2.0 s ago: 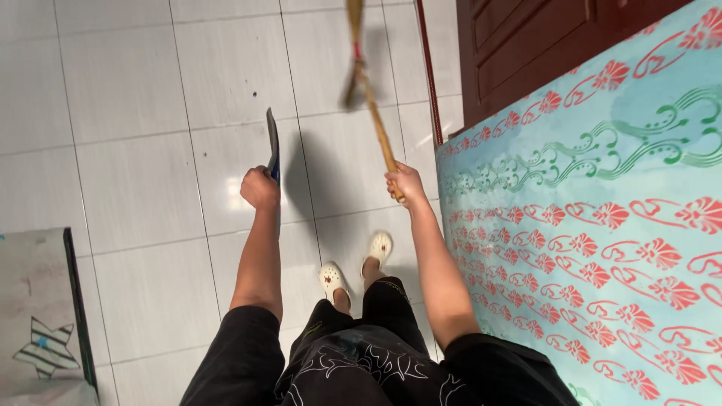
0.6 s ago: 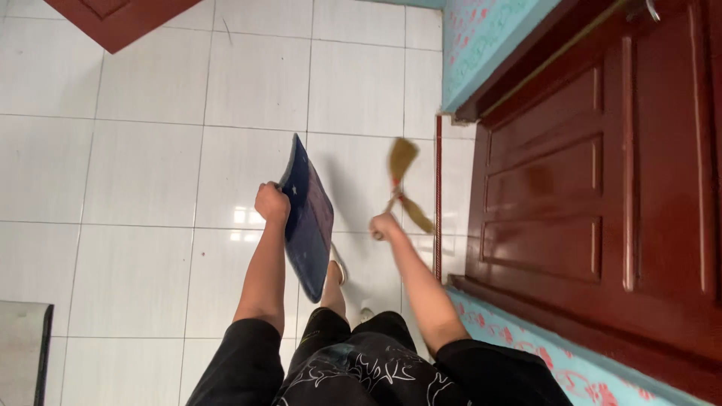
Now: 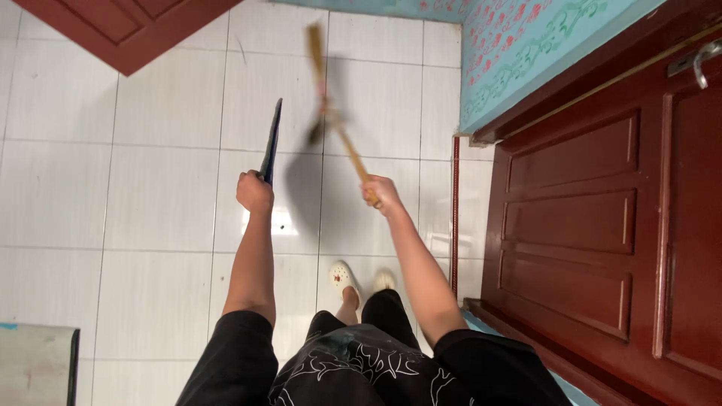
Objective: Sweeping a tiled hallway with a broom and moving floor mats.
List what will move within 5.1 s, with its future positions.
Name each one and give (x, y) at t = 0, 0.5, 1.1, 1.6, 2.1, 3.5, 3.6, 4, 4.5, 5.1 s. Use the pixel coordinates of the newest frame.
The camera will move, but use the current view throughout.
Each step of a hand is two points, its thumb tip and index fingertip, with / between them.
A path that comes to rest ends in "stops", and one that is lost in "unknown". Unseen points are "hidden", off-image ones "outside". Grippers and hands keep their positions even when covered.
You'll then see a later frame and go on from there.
straw broom with bamboo handle: (332, 118) (400, 113) (396, 16) (374, 73) (381, 76) (425, 280) (408, 289) (375, 261) (423, 279) (417, 242)
blue and purple floor mat: (272, 152) (305, 124) (312, 77) (320, 80) (346, 150) (465, 302) (465, 302) (465, 302) (437, 271) (419, 226)
left hand: (260, 176)/(260, 175) (273, 126)/(274, 127) (290, 89)/(290, 89) (294, 95)/(294, 92) (339, 130)/(340, 126) (379, 293)/(369, 296) (360, 298)/(351, 301) (357, 303)/(352, 308) (352, 294)/(347, 297) (337, 284)/(336, 286)
right hand: (362, 185)/(361, 182) (378, 136)/(378, 135) (410, 81)/(410, 82) (376, 118)/(377, 122) (386, 154)/(385, 150) (421, 342)/(421, 338) (406, 350)/(407, 344) (401, 347)/(403, 323) (404, 344)/(403, 338) (411, 298)/(411, 297)

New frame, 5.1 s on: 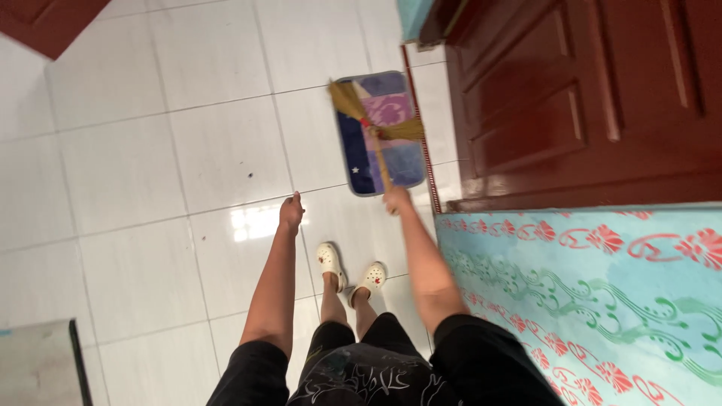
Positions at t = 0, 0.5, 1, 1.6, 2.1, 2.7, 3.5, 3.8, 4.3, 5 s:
straw broom with bamboo handle: (375, 138) (355, 126) (195, 53) outside outside outside outside outside (171, 11) outside
blue and purple floor mat: (379, 133) (397, 138) stops
left hand: (297, 189)/(300, 197) (261, 166)/(258, 175) (211, 113)/(213, 124) (207, 23)/(209, 38) outside outside outside outside (236, 23)/(244, 34) (320, 42)/(326, 50)
right hand: (383, 197)/(384, 197) (329, 150)/(331, 148) (270, 82)/(273, 84) (313, 31)/(315, 31) outside outside outside outside outside outside

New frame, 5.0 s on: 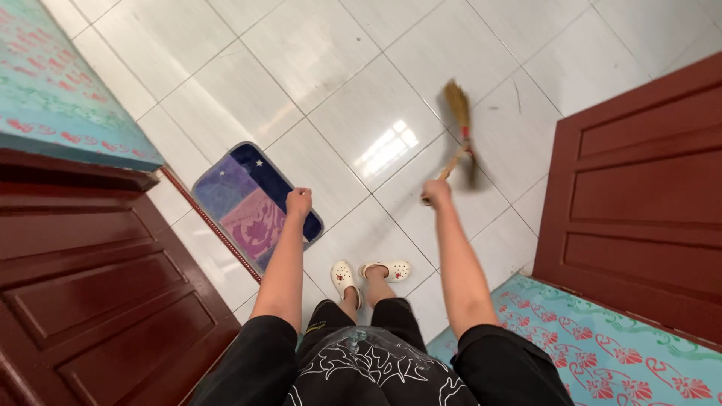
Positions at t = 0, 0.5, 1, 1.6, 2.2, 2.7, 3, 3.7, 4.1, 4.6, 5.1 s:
straw broom with bamboo handle: (463, 152) (275, 109) (403, 68) (252, 24) (216, 37) outside outside outside outside outside outside
left hand: (308, 184)/(305, 187) (270, 160)/(270, 164) (276, 110)/(274, 115) (239, 105)/(239, 112) (174, 105)/(176, 113) (151, 68)/(150, 77) (118, 63)/(117, 71) outside/(101, 2) outside outside outside
right hand: (427, 185)/(426, 188) (334, 150)/(342, 152) (433, 90)/(436, 90) (310, 94)/(314, 95) (288, 31)/(287, 31) (251, 40)/(251, 42) (172, 3)/(178, 2) outside outside outside outside

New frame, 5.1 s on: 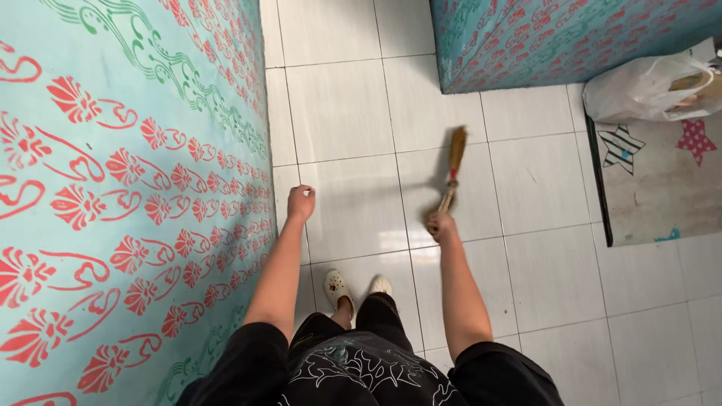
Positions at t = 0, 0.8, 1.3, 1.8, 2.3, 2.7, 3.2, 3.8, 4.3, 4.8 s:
straw broom with bamboo handle: (450, 188) (338, 65) (446, 85) outside outside outside outside (436, 22) (536, 170) (559, 66)
left hand: (313, 188)/(310, 187) (321, 105)/(316, 106) (367, 56)/(363, 55) (296, 16)/(293, 17) outside outside outside outside (436, 44)/(434, 46) (526, 86)/(533, 75)
right hand: (431, 212)/(436, 216) (364, 102)/(369, 102) (401, 92)/(405, 92) (305, 22)/(311, 23) outside outside outside (460, 61)/(458, 64) (503, 156)/(497, 152) (530, 122)/(529, 127)

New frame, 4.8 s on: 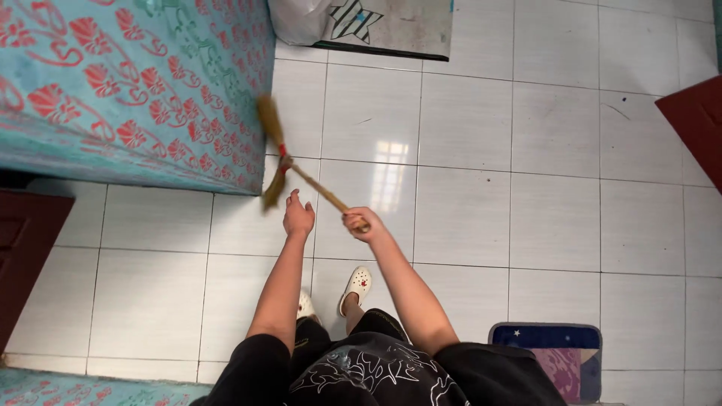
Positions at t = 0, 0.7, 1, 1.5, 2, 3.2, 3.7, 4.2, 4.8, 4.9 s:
straw broom with bamboo handle: (294, 168) (450, 101) (288, 80) (415, 73) (363, 9) (499, 70) (642, 85) (548, 251) (587, 59) (604, 67)
left hand: (307, 203)/(295, 190) (288, 154)/(280, 148) (278, 133)/(272, 129) (259, 102)/(254, 101) (351, 55)/(348, 55) (484, 68)/(478, 67) (515, 74)/(512, 62) (534, 112)/(540, 112) (519, 41)/(528, 36) (514, 48)/(523, 43)
right hand: (347, 209)/(352, 212) (395, 165)/(394, 167) (335, 134)/(339, 135) (393, 111)/(395, 114) (387, 77)/(393, 83) (515, 98)/(515, 101) (578, 128)/(577, 131) (476, 191)/(471, 191) (521, 76)/(517, 82) (521, 89)/(515, 94)

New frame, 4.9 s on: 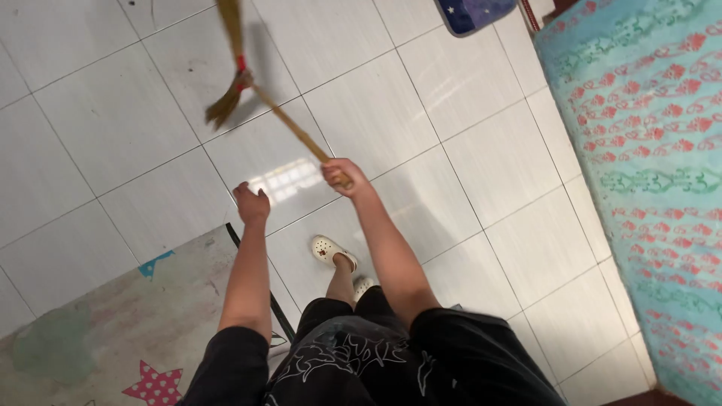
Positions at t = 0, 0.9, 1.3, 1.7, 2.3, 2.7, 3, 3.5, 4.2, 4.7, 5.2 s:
straw broom with bamboo handle: (256, 90) (303, 173) (204, 69) (448, 115) (194, 34) outside (418, 35) outside outside outside outside
left hand: (264, 187)/(248, 180) (260, 195)/(248, 185) (203, 157)/(188, 147) (249, 129)/(231, 106) (231, 93)/(210, 75) (261, 55)/(244, 38) (247, 33)/(231, 20) outside outside outside outside
right hand: (325, 163)/(333, 165) (288, 233)/(287, 233) (283, 153)/(283, 157) (381, 169)/(383, 173) (270, 106)/(277, 106) (376, 91)/(391, 64) (361, 72)/(365, 62) outside (327, 12)/(327, 12) outside outside

